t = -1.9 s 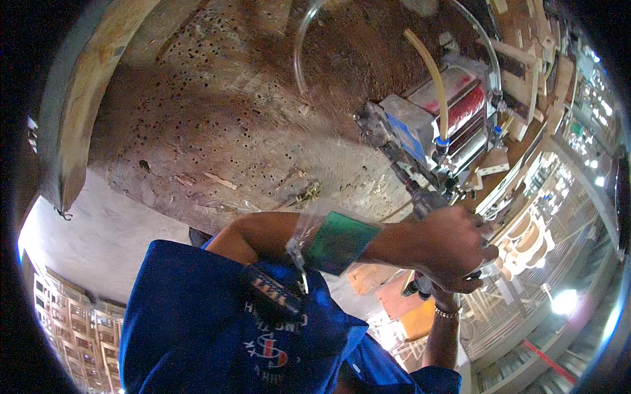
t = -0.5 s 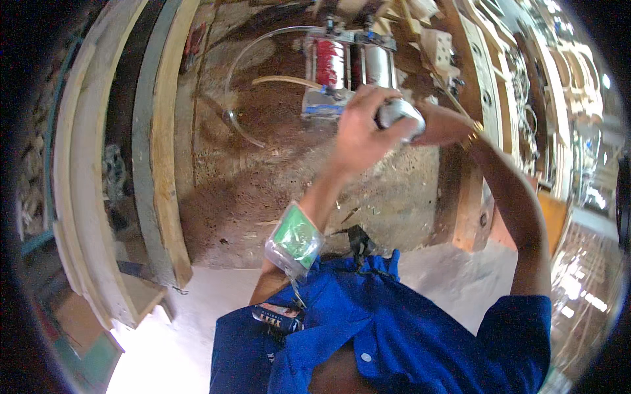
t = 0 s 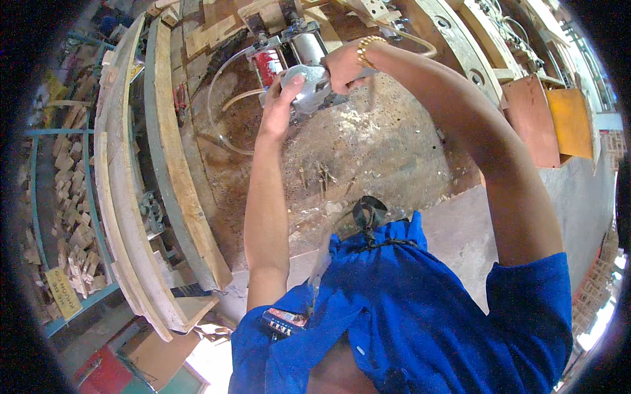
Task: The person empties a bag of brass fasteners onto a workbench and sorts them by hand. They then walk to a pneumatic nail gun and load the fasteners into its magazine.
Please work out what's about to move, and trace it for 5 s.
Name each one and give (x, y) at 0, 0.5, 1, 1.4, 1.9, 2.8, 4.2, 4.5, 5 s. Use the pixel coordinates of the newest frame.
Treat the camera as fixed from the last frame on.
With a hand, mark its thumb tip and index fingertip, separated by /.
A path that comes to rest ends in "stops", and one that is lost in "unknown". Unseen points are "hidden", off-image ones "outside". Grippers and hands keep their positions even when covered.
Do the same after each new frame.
silver pneumatic impact wrench: (308, 87) (303, 92) (308, 92) (307, 93) (310, 92) (309, 95) (344, 106) (340, 106) (357, 115)
left hand: (300, 76)/(300, 70) (295, 88)/(296, 78) (301, 87)/(300, 78) (300, 88)/(297, 79) (304, 88)/(300, 79) (301, 91)/(299, 82) (301, 162)/(296, 156) (310, 174)/(304, 165) (297, 173)/(297, 171)
right hand: (352, 91)/(351, 88) (345, 84)/(336, 80) (348, 83)/(342, 78) (348, 85)/(338, 79) (348, 86)/(337, 80) (347, 87)/(339, 82) (359, 116)/(347, 102) (356, 132)/(352, 124) (361, 141)/(353, 138)

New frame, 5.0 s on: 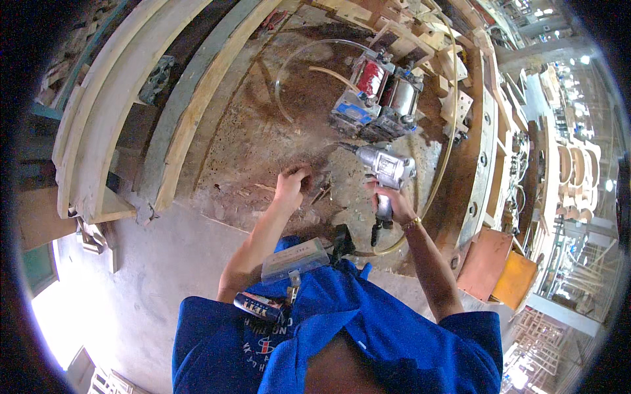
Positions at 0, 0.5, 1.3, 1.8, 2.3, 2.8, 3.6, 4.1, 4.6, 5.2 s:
silver pneumatic impact wrench: (388, 168) (421, 185) (431, 183) (435, 169) (429, 156) (431, 142) (409, 135) stops
small metal screw: hidden (331, 161) (357, 150) (376, 147) hidden hidden hidden hidden hidden hidden
left hand: (307, 166)/(307, 164) (324, 155)/(325, 158) (358, 151)/(356, 153) (374, 147)/(381, 148) (379, 137)/(389, 136) (379, 136)/(391, 143) (438, 135)/(424, 112) (435, 134)/(423, 110) (434, 133)/(421, 109) (437, 141)/(423, 120)
right hand: (376, 188)/(369, 180) (415, 213)/(395, 200) (421, 204)/(412, 199) (425, 194)/(425, 190) (416, 182)/(415, 178) (427, 171)/(428, 171) (441, 166)/(443, 154) (443, 167)/(444, 147) (443, 166)/(442, 142) (439, 174)/(436, 163)

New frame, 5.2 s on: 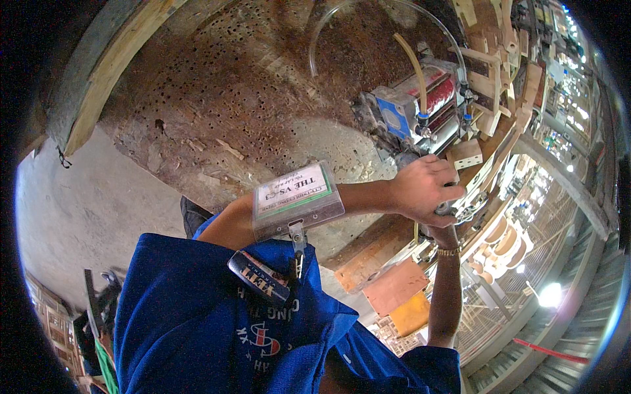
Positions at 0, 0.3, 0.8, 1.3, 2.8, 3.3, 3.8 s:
silver pneumatic impact wrench: (419, 170) (419, 168) (437, 178) (457, 188) (415, 156) (441, 151) (435, 162)
left hand: (451, 220)/(457, 194) (450, 215)/(458, 190) (448, 224)/(453, 192) (460, 207)/(457, 178) (426, 181)/(432, 142) (331, 157)/(327, 147) (295, 148)/(294, 134)

